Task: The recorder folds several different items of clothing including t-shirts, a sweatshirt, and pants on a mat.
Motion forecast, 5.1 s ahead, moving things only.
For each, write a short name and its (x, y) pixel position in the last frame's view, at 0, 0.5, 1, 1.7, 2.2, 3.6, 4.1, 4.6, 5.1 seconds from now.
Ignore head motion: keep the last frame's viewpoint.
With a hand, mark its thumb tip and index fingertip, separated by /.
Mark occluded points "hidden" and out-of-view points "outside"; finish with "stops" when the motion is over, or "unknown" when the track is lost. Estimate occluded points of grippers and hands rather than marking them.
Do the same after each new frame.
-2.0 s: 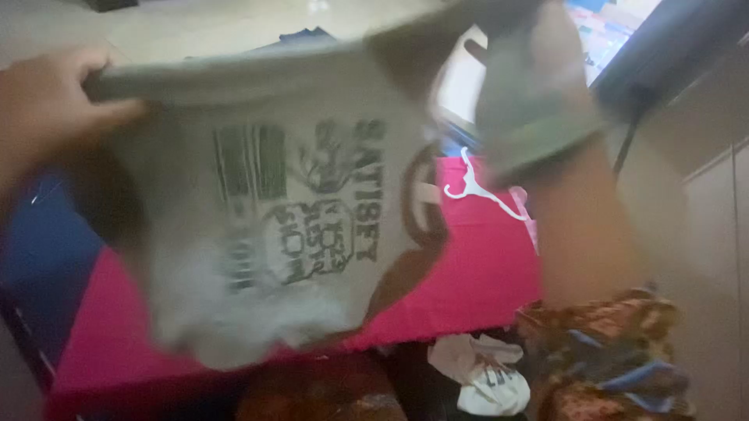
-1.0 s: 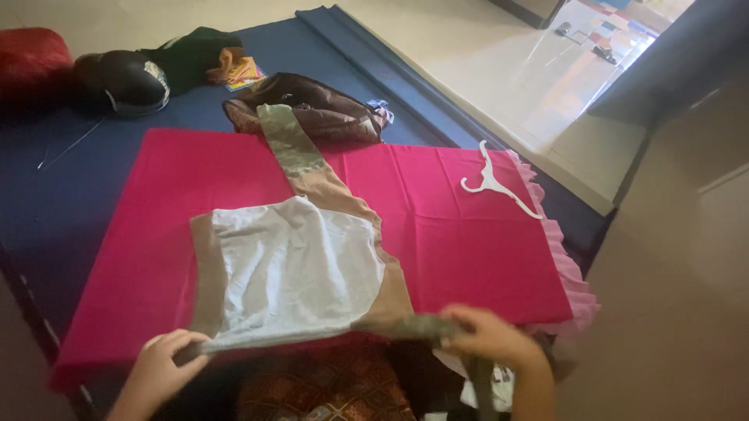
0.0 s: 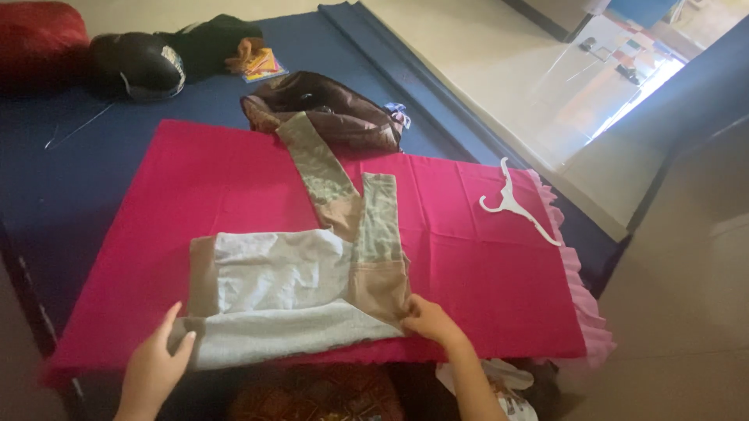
grey and brown sweatshirt with camouflage sleeves: (302, 292) (302, 302) (292, 306) (298, 298) (305, 301) (303, 314) (291, 313) stops
left hand: (192, 338)/(171, 300) (323, 337)/(320, 302) (348, 355)/(350, 320) (202, 337)/(197, 327) (291, 343)/(278, 308) (208, 326)/(206, 310) (234, 320)/(289, 295) (200, 318)/(189, 302) (292, 316)/(282, 289)
right hand: (406, 316)/(410, 306) (359, 278)/(373, 253) (381, 216)/(391, 208) (380, 337)/(372, 307) (348, 343)/(353, 308) (440, 312)/(430, 302) (308, 322)/(297, 307) (355, 278)/(363, 268) (298, 312)/(306, 282)

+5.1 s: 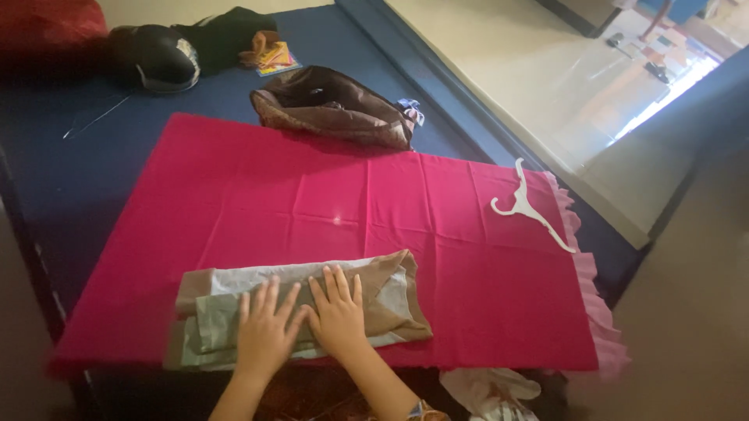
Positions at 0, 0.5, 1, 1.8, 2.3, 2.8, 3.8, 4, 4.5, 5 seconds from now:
grey and brown sweatshirt with camouflage sleeves: (300, 311) (298, 311) (346, 298) (376, 297) (370, 301) (261, 321) (136, 295) (146, 287) stops
white Levi's t-shirt with red bear: (491, 395) (491, 395) (491, 395) (491, 395) (491, 395) (491, 395) (491, 395) (491, 395) (544, 367) (528, 302)
left hand: (299, 310)/(290, 283) (224, 309)/(179, 321) (370, 297)/(355, 268) (380, 308)/(373, 275) (363, 287)/(337, 270) (303, 377)/(315, 364) (180, 270)/(157, 246) (224, 267)/(216, 256) (420, 320)/(421, 299) (438, 284)/(428, 257)
right hand: (305, 307)/(313, 277) (301, 308)/(311, 278) (400, 271)/(377, 261) (383, 288)/(392, 263) (382, 284)/(393, 263) (352, 297)/(326, 293) (389, 338)/(383, 329) (472, 380)/(477, 371) (538, 371)/(540, 370) (542, 300)/(547, 281)

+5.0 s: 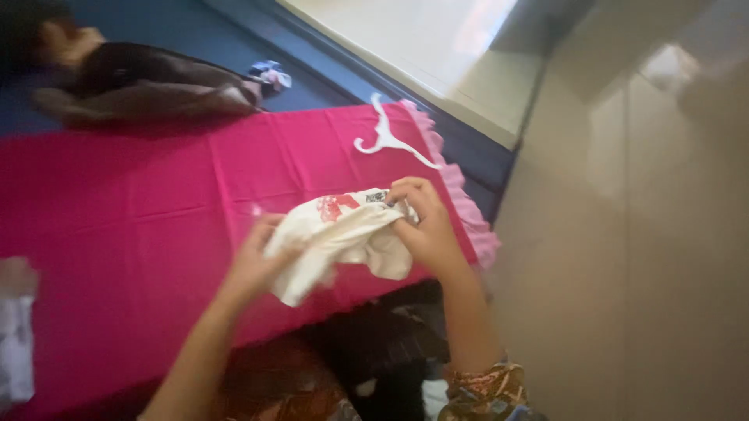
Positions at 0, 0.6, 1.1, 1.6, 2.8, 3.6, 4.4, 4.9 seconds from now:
white Levi's t-shirt with red bear: (339, 236) (75, 288) (153, 242) (228, 265) (192, 237) (206, 277) (203, 287) (221, 283)
left hand: (301, 245)/(289, 221) outside (37, 270)/(2, 236) (150, 252)/(127, 237) (49, 166)/(50, 160) (106, 328)/(111, 309) (147, 343)/(130, 309) (168, 256)/(141, 233)
right hand: (392, 227)/(389, 208) (352, 206)/(348, 182) (345, 208)/(349, 184) (337, 228)/(345, 213) (340, 160)/(342, 156) (351, 273)/(352, 260) (333, 286)/(345, 260) (315, 241)/(317, 223)

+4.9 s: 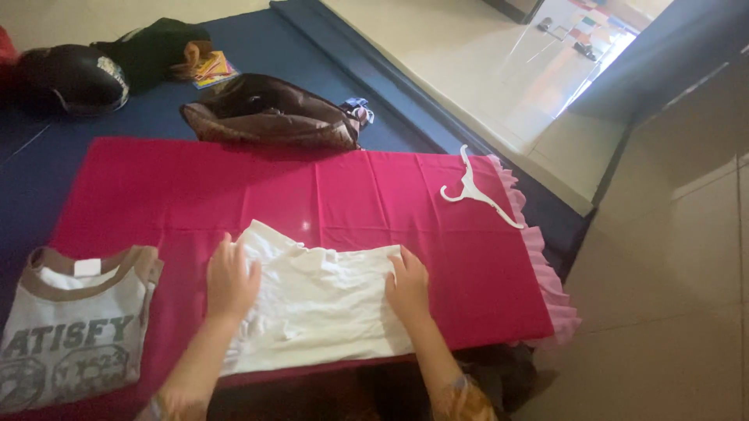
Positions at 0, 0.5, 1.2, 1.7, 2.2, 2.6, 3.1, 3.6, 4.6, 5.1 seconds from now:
white Levi's t-shirt with red bear: (322, 304) (310, 315) (305, 321) (311, 320) (306, 317) (274, 305) (265, 312) (237, 307) (118, 310) (77, 320)
left hand: (259, 264)/(241, 239) (217, 272)/(216, 270) (239, 290)/(222, 277) (236, 287)/(209, 266) (317, 328)/(309, 294) (214, 293)/(250, 286) (219, 318)/(202, 289) (191, 306)/(235, 305) (31, 342)/(27, 343) (108, 305)/(77, 279)
right hand: (388, 273)/(392, 257) (401, 283)/(405, 277) (381, 306)/(392, 291) (406, 291)/(418, 295) (391, 298)/(416, 299) (245, 316)/(258, 288) (268, 314)/(284, 293) (229, 322)/(231, 286) (140, 316)/(166, 267) (149, 340)/(150, 304)

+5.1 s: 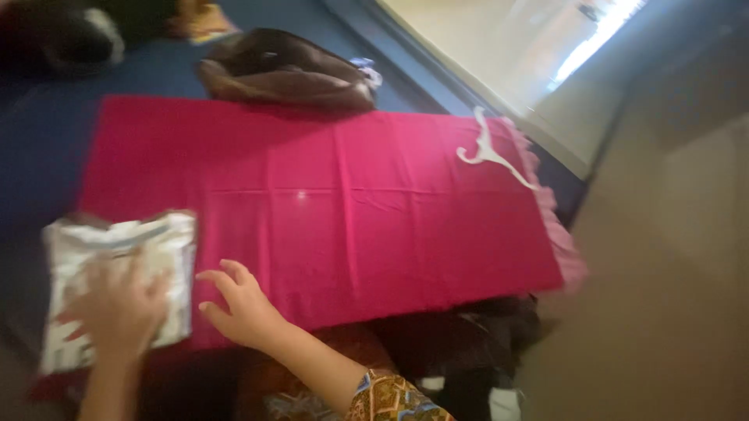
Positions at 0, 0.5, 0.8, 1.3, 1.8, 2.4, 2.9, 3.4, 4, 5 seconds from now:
white Levi's t-shirt with red bear: (119, 290) hidden hidden hidden hidden (156, 299) stops
brown hoodie with blue stripes: (451, 343) (451, 343) (451, 343) (496, 335) (592, 325) (602, 350) outside outside (435, 226) (364, 255)
left hand: (159, 274)/(129, 247) (419, 312)/(432, 287) (473, 339)/(492, 312) (458, 382)/(443, 333) (468, 350)/(467, 315) (313, 332)/(334, 351) (441, 363)/(431, 281) (375, 390)/(402, 379) (258, 157)/(247, 149) (302, 366)/(284, 321)
right hand: (207, 306)/(207, 271) (462, 307)/(465, 297) (506, 339)/(516, 332) (482, 334)/(491, 333) (599, 336)/(607, 338) outside (570, 326)/(553, 327) outside (638, 188)/(616, 180) (419, 264)/(421, 247)

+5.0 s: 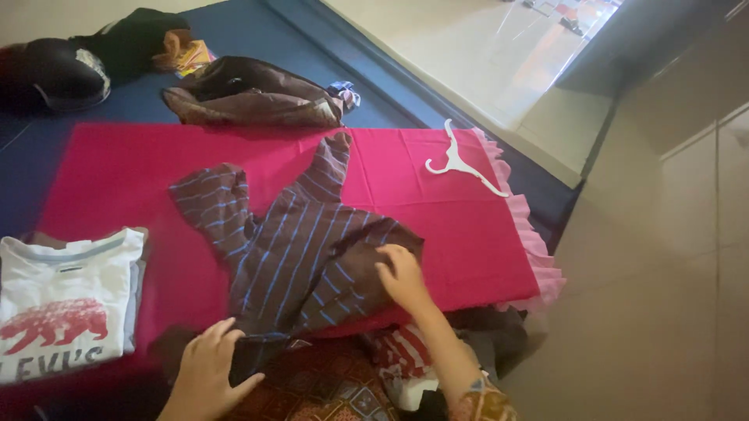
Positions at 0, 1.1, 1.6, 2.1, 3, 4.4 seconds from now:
brown hoodie with blue stripes: (307, 257) (304, 240) (249, 91) (331, 253) (322, 251) (325, 249)
left hand: (258, 375)/(238, 330) (175, 249)/(176, 232) (48, 267)/(78, 226) (246, 317)/(284, 287) (263, 274)/(258, 241) (311, 310)/(319, 272)
right hand: (381, 265)/(383, 248) (400, 230)/(396, 225) (470, 142)/(470, 131) (403, 320)/(402, 314) (397, 303)/(406, 280) (375, 307)/(374, 278)

